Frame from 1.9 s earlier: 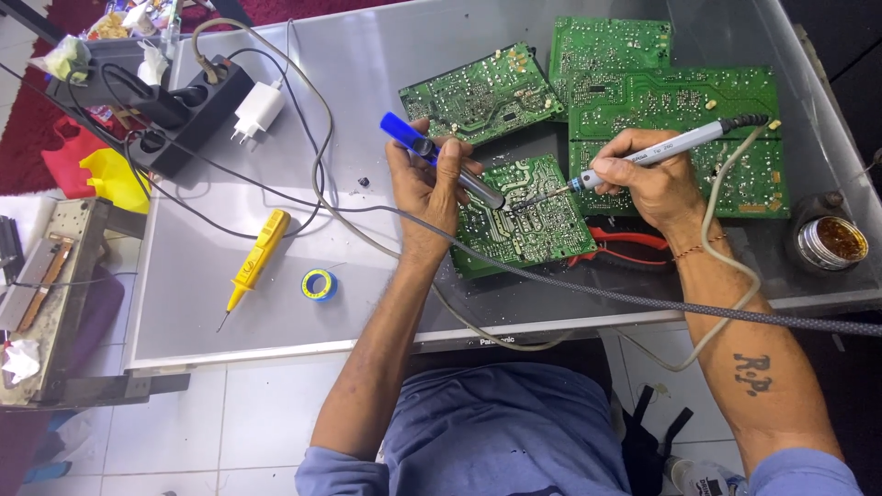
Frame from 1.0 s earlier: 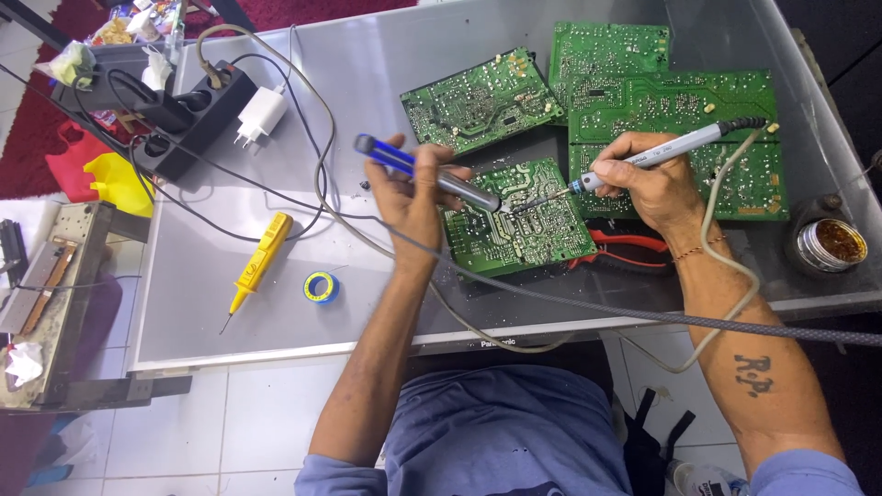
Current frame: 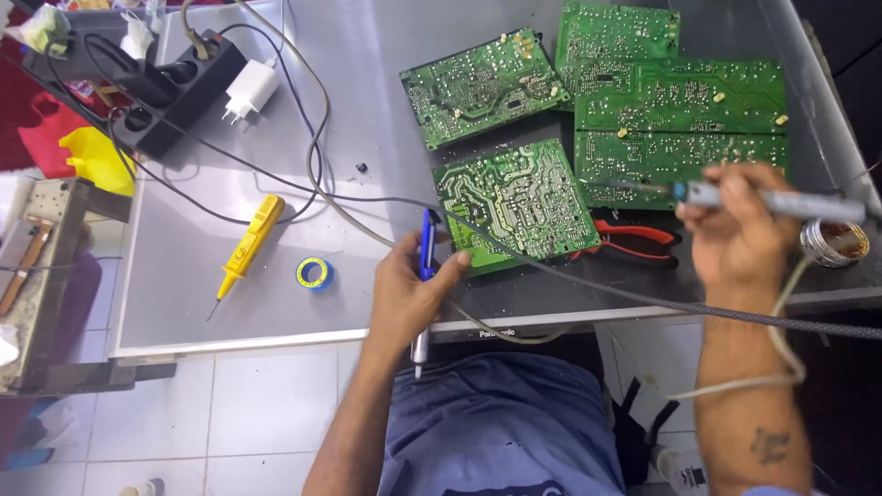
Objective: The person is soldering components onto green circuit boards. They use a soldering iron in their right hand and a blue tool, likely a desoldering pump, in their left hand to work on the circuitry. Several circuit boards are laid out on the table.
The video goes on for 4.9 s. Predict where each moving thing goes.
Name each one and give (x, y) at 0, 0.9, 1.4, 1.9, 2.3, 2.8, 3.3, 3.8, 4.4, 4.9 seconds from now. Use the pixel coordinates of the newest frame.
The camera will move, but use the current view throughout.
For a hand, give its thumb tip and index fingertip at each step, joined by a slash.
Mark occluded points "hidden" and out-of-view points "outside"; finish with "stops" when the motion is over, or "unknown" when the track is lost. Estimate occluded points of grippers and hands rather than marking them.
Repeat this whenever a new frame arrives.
grey soldering iron: (744, 200) (752, 277) (744, 283) (719, 262) (724, 282) (756, 311) (669, 270) (666, 280) (634, 272) (607, 268)
blue and silver desoldering pump: (426, 282) (426, 281) (427, 283) (410, 294) (408, 299) (404, 299) (409, 299) (402, 299) (403, 301) (388, 315)
square green circuit board: (515, 207) (526, 238) (525, 241) (511, 252) (505, 252) (500, 251) (502, 248) (494, 242) (492, 250) (471, 254)
red-handled cutting pliers: (620, 241) (620, 241) (620, 241) (620, 241) (620, 241) (620, 241) (620, 241) (604, 262) (591, 242) (578, 231)
left hand: (465, 255)/(450, 241) (472, 266)/(454, 258) (470, 270)/(450, 263) (455, 287)/(441, 260) (451, 281)/(438, 270) (449, 281)/(433, 274) (448, 282)/(435, 260) (443, 281)/(430, 254) (441, 284)/(430, 249) (426, 292)/(406, 259)
right hand: (717, 183)/(712, 180) (739, 259)/(724, 251) (749, 257)/(738, 265) (697, 235)/(686, 232) (715, 255)/(713, 254) (765, 308)/(769, 263) (603, 291)/(652, 243) (611, 283)/(659, 250) (598, 267)/(628, 238) (579, 267)/(602, 234)

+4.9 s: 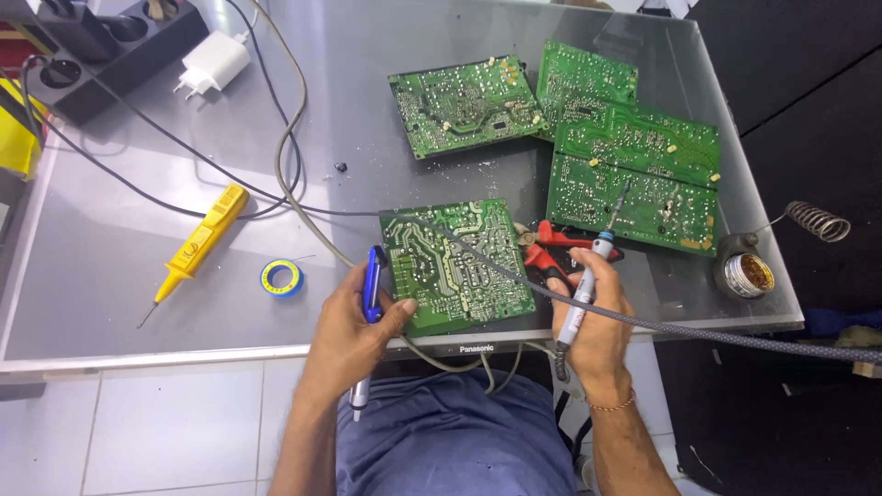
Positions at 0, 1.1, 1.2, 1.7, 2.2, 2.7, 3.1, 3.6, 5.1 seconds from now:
grey soldering iron: (584, 287) (625, 327) (632, 326) (678, 284) (656, 241) (644, 237) (640, 237) stops
blue and silver desoldering pump: (368, 325) (323, 320) (335, 340) (458, 286) (467, 149) (457, 157) (466, 166) (469, 167) (477, 141)
square green circuit board: (458, 266) (451, 242) stops
left hand: (413, 302)/(389, 266) (370, 287)/(344, 253) (382, 312)/(361, 269) (497, 272)/(482, 229) (494, 132)/(457, 81) (484, 143)/(454, 90) (497, 157)/(469, 100) (498, 158)/(472, 102) (482, 91)/(501, 171)
right hand: (556, 284)/(583, 255) (628, 338)/(624, 293) (639, 335)/(627, 298) (663, 284)/(664, 270) (638, 234)/(639, 232) (621, 229)/(620, 232) (615, 226)/(614, 231) (612, 231)/(615, 232) (609, 233)/(610, 230)

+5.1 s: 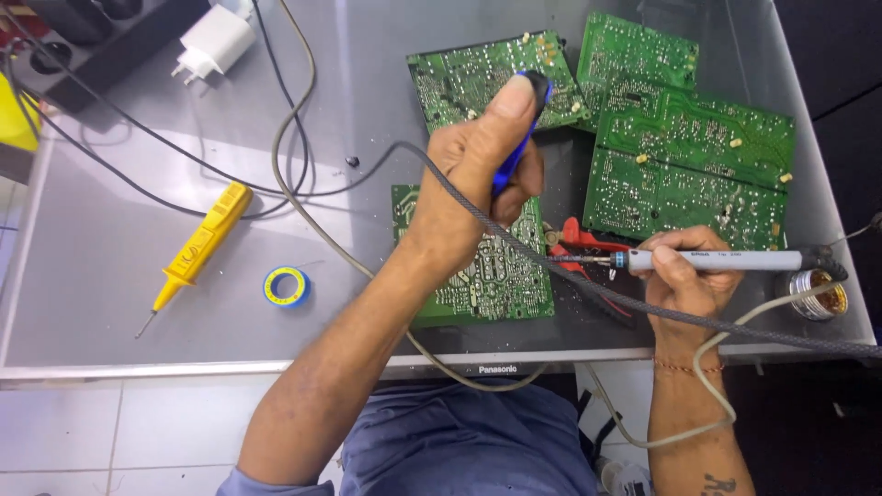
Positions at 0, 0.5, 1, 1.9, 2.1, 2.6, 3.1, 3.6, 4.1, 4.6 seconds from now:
blue and silver desoldering pump: (510, 158) (505, 150) (506, 159) (506, 173) (508, 174) (486, 165) (493, 172) (497, 173) (485, 164) (488, 179)
left hand: (519, 97)/(538, 193) (516, 125)/(528, 83) (532, 150)/(521, 103) (539, 167)/(517, 141) (539, 169)/(517, 144) (517, 156)/(496, 131) (522, 159)/(500, 127) (525, 162)/(505, 128) (513, 146)/(500, 119) (484, 114)/(522, 197)

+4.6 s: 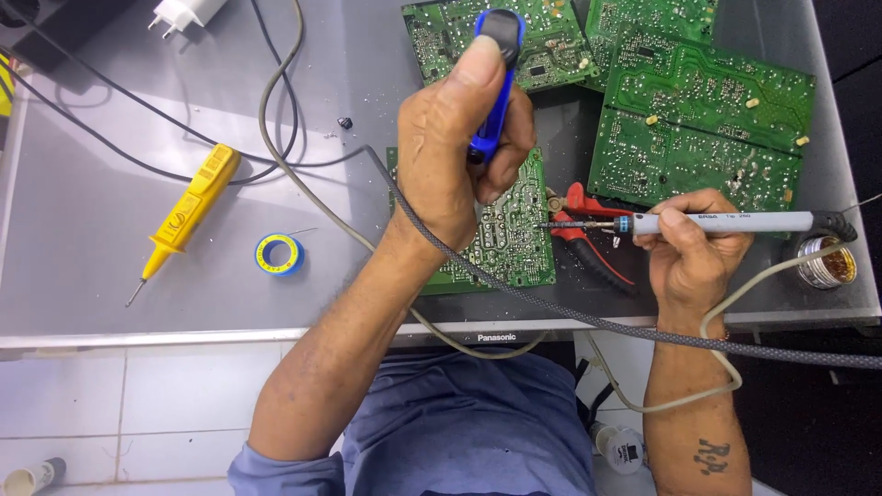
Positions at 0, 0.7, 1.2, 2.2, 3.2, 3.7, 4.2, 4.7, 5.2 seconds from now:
blue and silver desoldering pump: (485, 131) (486, 105) (496, 124) (506, 136) (482, 129) (495, 139) (452, 114) (433, 130) (440, 124)
left hand: (482, 52)/(523, 153) (507, 85)/(506, 57) (520, 107)/(502, 82) (540, 126)/(511, 103) (507, 103)/(485, 88) (531, 121)/(509, 97) (443, 64)/(466, 53) (410, 58)/(471, 102) (431, 74)/outside

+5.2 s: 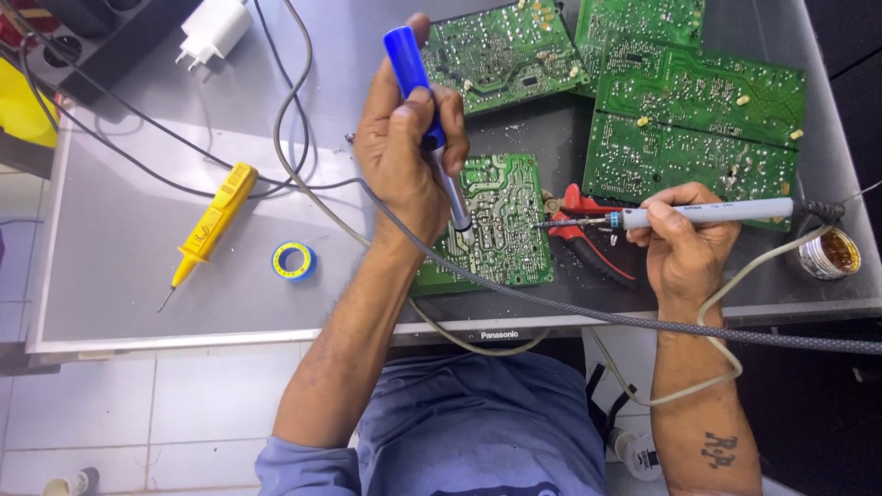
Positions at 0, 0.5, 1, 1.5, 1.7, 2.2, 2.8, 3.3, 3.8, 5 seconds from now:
blue and silver desoldering pump: (431, 135) (488, 139) (486, 141) (486, 144) (486, 145) (484, 145) (485, 150) (486, 151) (483, 149) (485, 158)
left hand: (420, 92)/(415, 25) (492, 104)/(484, 81) (509, 121)/(485, 83) (513, 126)/(487, 95) (512, 126)/(486, 97) (509, 128)/(481, 102) (511, 131)/(479, 103) (514, 137)/(481, 110) (471, 111)/(483, 109) (457, 107)/(484, 106)

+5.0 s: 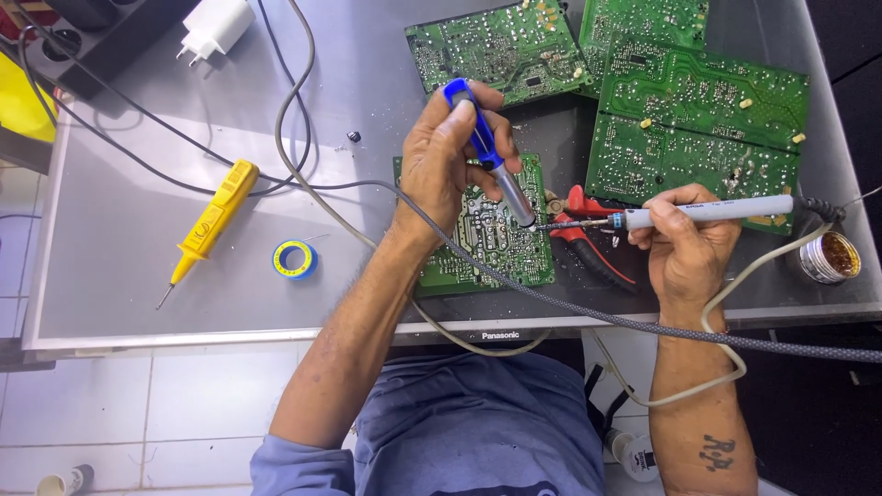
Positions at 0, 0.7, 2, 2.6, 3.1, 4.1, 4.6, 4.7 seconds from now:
blue and silver desoldering pump: (491, 157) (497, 154) (490, 142) (459, 184) (499, 174) (464, 132) (487, 130) (475, 130)
left hand: (464, 105)/(491, 104) (464, 91)/(510, 106) (435, 81)/(490, 73) (471, 136)/(483, 105) (495, 159)/(507, 148) (456, 94)/(483, 39) (473, 98)/(480, 99) (470, 102)/(476, 97)

